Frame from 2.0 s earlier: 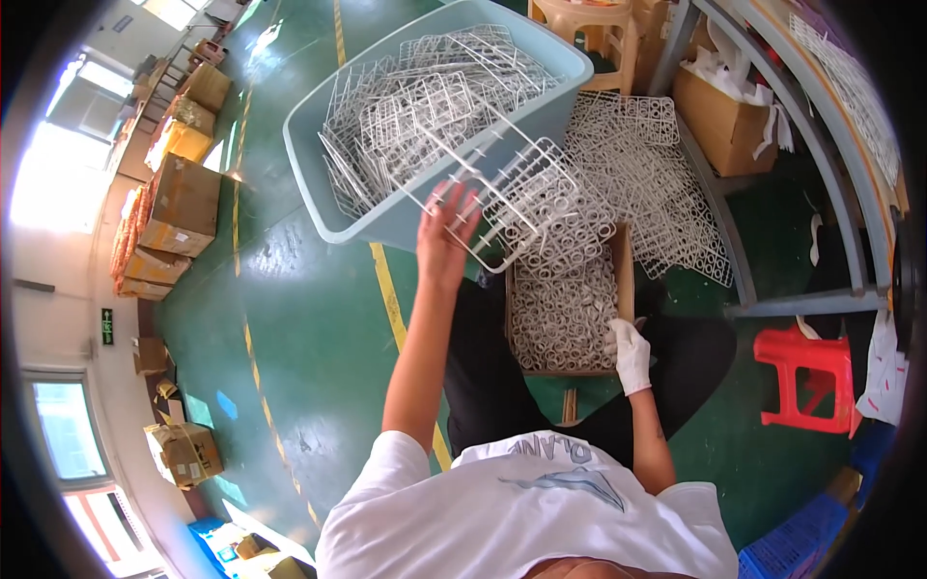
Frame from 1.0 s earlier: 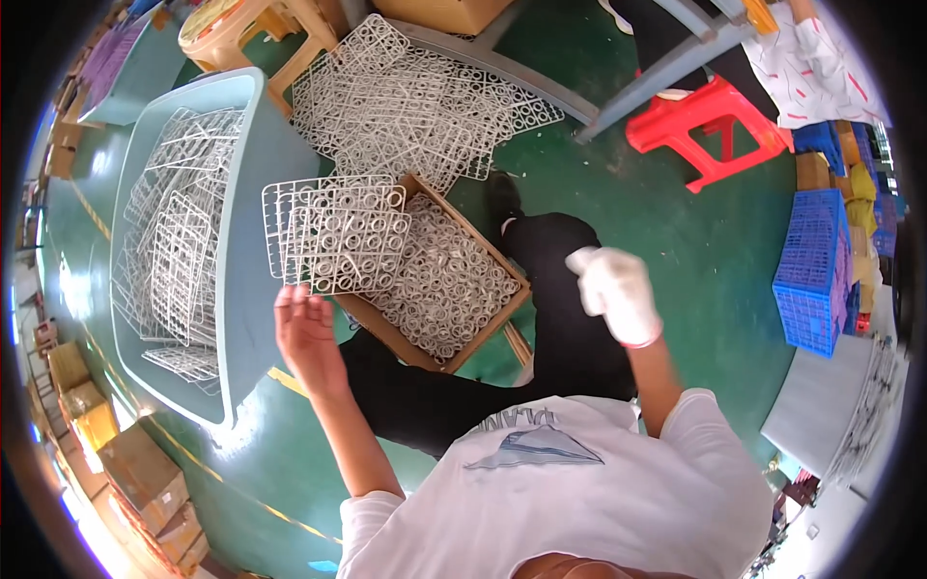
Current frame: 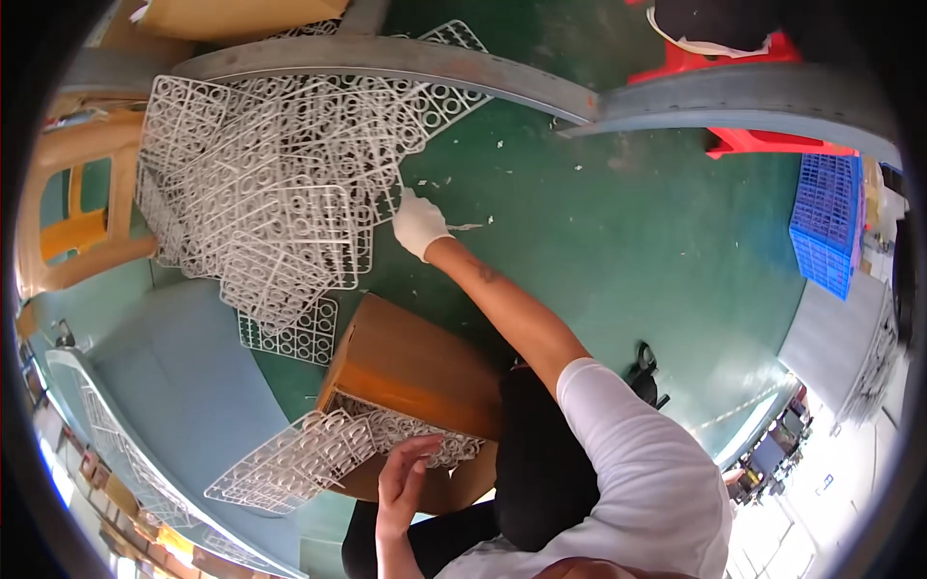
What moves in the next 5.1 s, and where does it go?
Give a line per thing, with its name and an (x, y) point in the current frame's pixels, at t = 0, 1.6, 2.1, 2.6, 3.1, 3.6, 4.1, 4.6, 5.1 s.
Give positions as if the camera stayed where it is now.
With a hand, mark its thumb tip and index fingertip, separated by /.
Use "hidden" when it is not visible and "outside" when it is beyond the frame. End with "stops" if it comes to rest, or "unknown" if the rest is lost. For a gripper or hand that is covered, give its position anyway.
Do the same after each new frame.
handful of small white plastic pieces: hidden (434, 190) (434, 190) (434, 190) (434, 190) (434, 190) (434, 190) (415, 167) (436, 193)
left hand: (423, 464)/(428, 442) (386, 460)/(394, 451) (400, 460)/(398, 421) (353, 464)/(354, 443) (370, 446)/(377, 447) (387, 441)/(393, 438) (387, 440)/(394, 438) (386, 442)/(394, 441) (377, 447)/(382, 444)
right hand: (403, 217)/(407, 208) (495, 150)/(497, 149) (451, 402)/(439, 374) (392, 463)/(395, 453) (431, 331)/(428, 315) (487, 223)/(487, 213) (438, 221)/(437, 218) (418, 179)/(418, 179) (436, 208)/(436, 207)

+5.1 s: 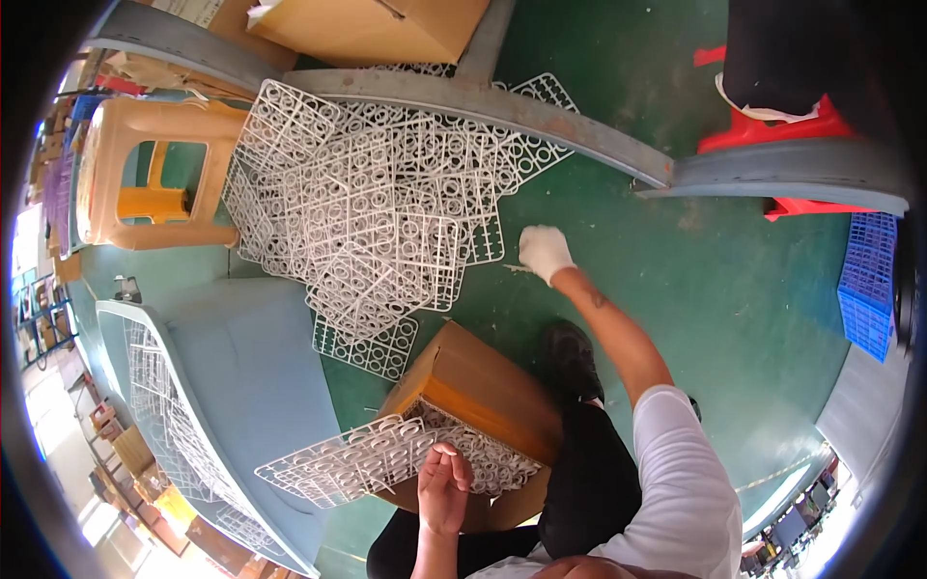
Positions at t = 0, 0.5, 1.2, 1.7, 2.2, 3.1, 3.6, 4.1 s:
handful of small white plastic pieces: (527, 237) (428, 501) outside outside outside hidden hidden hidden
left hand: (443, 456)/(449, 454) (422, 463)/(438, 441) (514, 570)/(529, 561) outside outside/(606, 559) (650, 467)/(663, 451) (643, 475)/(661, 467) (551, 527)/(570, 526)
right hand: (523, 251)/(523, 250) (447, 499)/(445, 493) (578, 520)/(554, 521) (679, 527)/(621, 524) (725, 493)/(707, 524) unknown

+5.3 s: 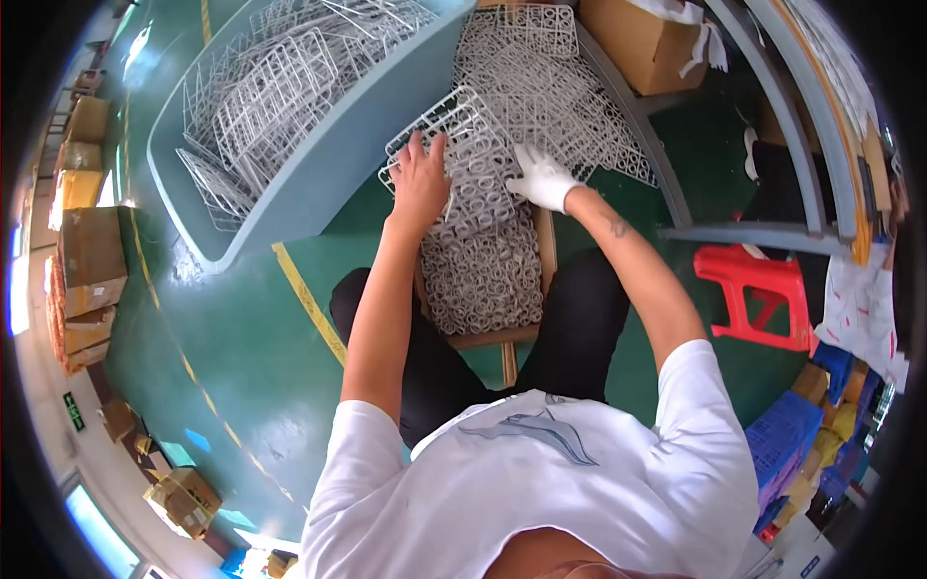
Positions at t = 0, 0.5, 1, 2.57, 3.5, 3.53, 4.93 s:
white plastic sprue frame with rings: (461, 166) (453, 210) (477, 243) (577, 187) (441, 286) (437, 284) (424, 284)
white plastic sprue frame with rings: hidden (457, 234) (476, 272) (500, 295) (522, 332) stops
left hand: (442, 178)/(443, 141) (416, 224)/(423, 206) (427, 253)/(427, 248) (454, 290)/(445, 259) (430, 318)/(430, 288) (430, 318)/(428, 288) (404, 310)/(412, 289)
right hand: (509, 179)/(520, 141) (485, 206)/(493, 197) (521, 237)/(515, 230) (597, 233)/(593, 212) (535, 299)/(544, 278) (522, 309)/(529, 290) (545, 351)/(550, 367)

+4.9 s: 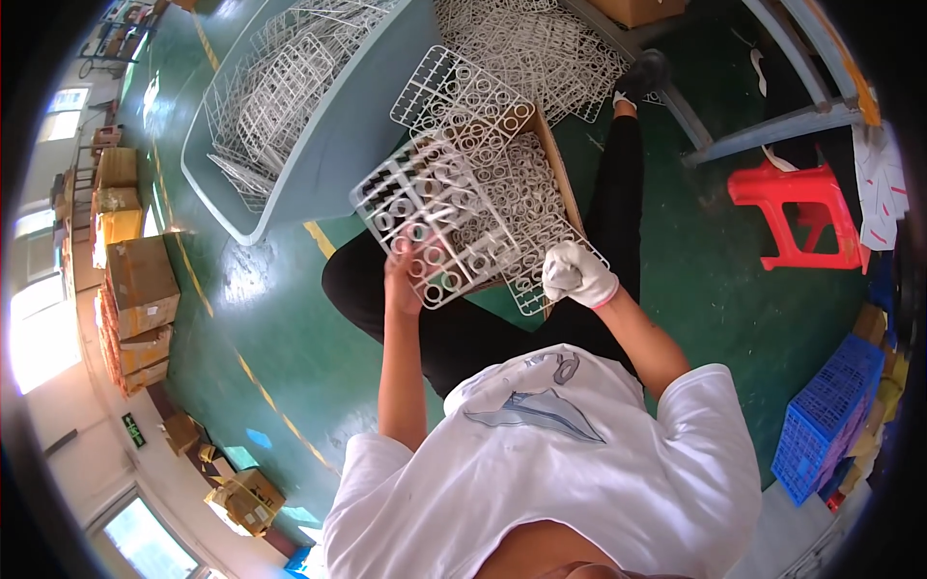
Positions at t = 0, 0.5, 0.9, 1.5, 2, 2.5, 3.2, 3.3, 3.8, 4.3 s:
white plastic sprue frame with rings: (435, 220) (441, 203) (446, 193) (431, 186) (436, 173) (431, 188) (449, 161) (447, 161) (444, 162) (459, 169)
left hand: (415, 243)/(423, 225) (425, 226)/(427, 205) (431, 224)/(433, 203) (410, 218)/(411, 204) (418, 204)/(419, 190) (420, 208)/(422, 191) (435, 194)/(436, 177) (427, 196)/(430, 180) (407, 200)/(435, 178) (413, 201)/(443, 187)
right hand: (554, 256)/(565, 276) (505, 245)/(509, 242) (501, 243)/(505, 246) (530, 236)/(526, 258) (527, 209)/(522, 236) (522, 211)/(531, 232) (485, 242)/(493, 257) (504, 234)/(513, 263) (467, 249)/(473, 255) (480, 241)/(480, 252)

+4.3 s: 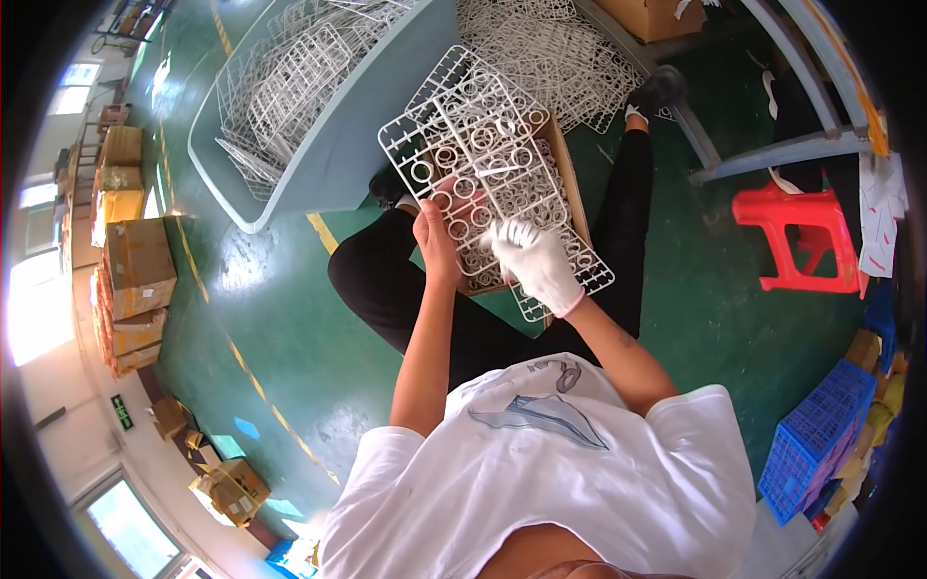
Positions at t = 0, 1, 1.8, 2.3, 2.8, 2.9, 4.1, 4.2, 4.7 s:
white plastic sprue frame with rings: (472, 171) (470, 193) (482, 196) (484, 204) (489, 200) (491, 200) (519, 239) (519, 242) (492, 225)
left hand: (423, 200)/(453, 188) (418, 198)/(430, 177) (430, 195)/(442, 172) (422, 200)/(432, 179) (429, 196)/(438, 174) (431, 197)/(442, 174) (501, 238)/(495, 195) (507, 241)/(501, 196) (472, 208)/(459, 183)
right hand: (489, 245)/(488, 255) (493, 258)/(498, 258) (469, 248)/(471, 246) (481, 239)/(483, 234) (494, 234)/(495, 221) (494, 236)/(496, 219) (521, 199)/(476, 224) (517, 204)/(475, 230) (551, 221)/(525, 216)

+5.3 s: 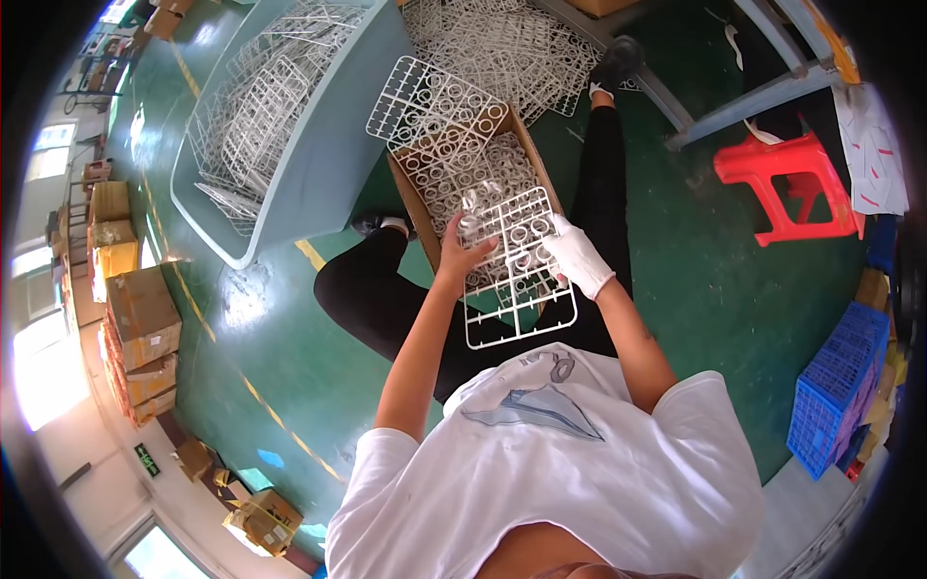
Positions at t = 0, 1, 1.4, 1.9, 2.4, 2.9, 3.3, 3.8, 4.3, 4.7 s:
white plastic sprue frame with rings: (516, 266) (491, 225) (485, 225) (489, 226) (490, 222) (496, 236) (485, 225) (487, 238) (484, 230) (482, 229)
left hand: (478, 228)/(461, 218) (433, 213)/(460, 196) (432, 216)/(456, 195) (435, 200)/(462, 194) (439, 200)/(463, 194) (440, 204)/(461, 191) (423, 200)/(442, 185) (423, 203)/(446, 190) (416, 199)/(439, 186) (393, 200)/(415, 185)
right hand: (545, 238)/(540, 216) (547, 201)/(549, 186) (453, 246)/(461, 240) (450, 246)/(455, 251) (478, 234)/(472, 249) (481, 224)/(489, 247) (502, 210)/(500, 218) (506, 237)/(521, 250) (512, 209)/(523, 214) (525, 212)/(532, 223)

